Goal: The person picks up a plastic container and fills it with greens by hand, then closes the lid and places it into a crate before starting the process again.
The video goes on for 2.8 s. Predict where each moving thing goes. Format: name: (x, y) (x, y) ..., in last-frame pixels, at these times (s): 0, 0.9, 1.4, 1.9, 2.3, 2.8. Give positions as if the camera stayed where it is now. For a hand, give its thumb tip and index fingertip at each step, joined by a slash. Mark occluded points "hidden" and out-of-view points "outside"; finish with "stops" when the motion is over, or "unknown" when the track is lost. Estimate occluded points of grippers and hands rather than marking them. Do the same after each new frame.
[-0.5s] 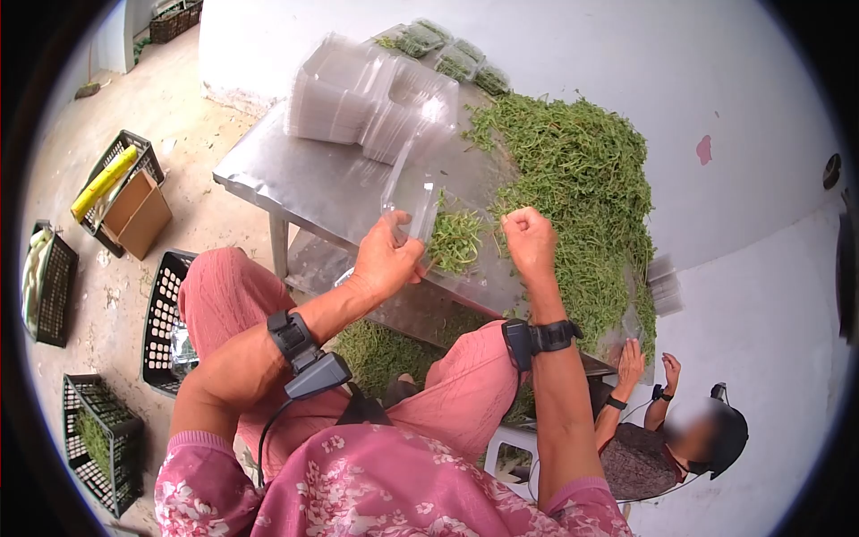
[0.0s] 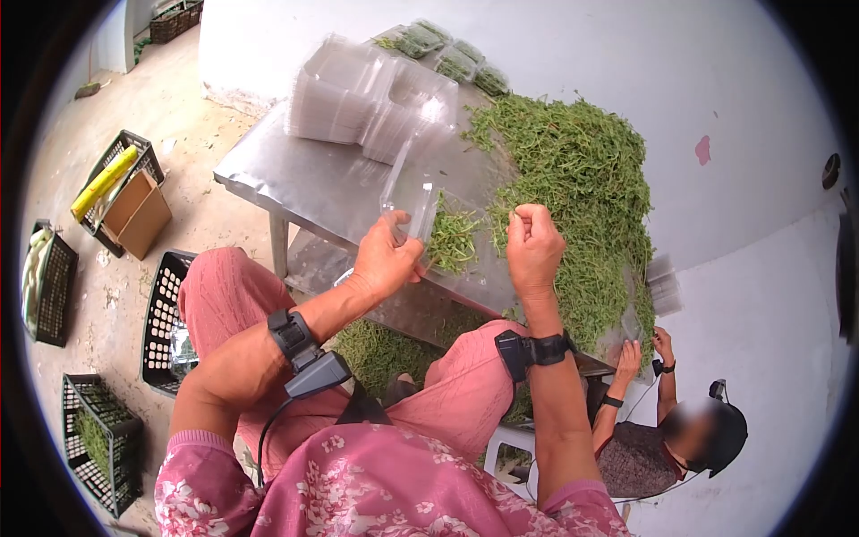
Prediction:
small bunch of green sprigs: (511, 219) (454, 248) hidden hidden hidden hidden
small bunch of green sprigs: hidden hidden hidden (507, 209) (525, 210) (536, 205)
right hand: (512, 217)/(517, 214) (465, 263)/(461, 247) (519, 223)/(525, 210) (497, 222)/(516, 204) (525, 212)/(531, 204) (530, 209)/(534, 202)

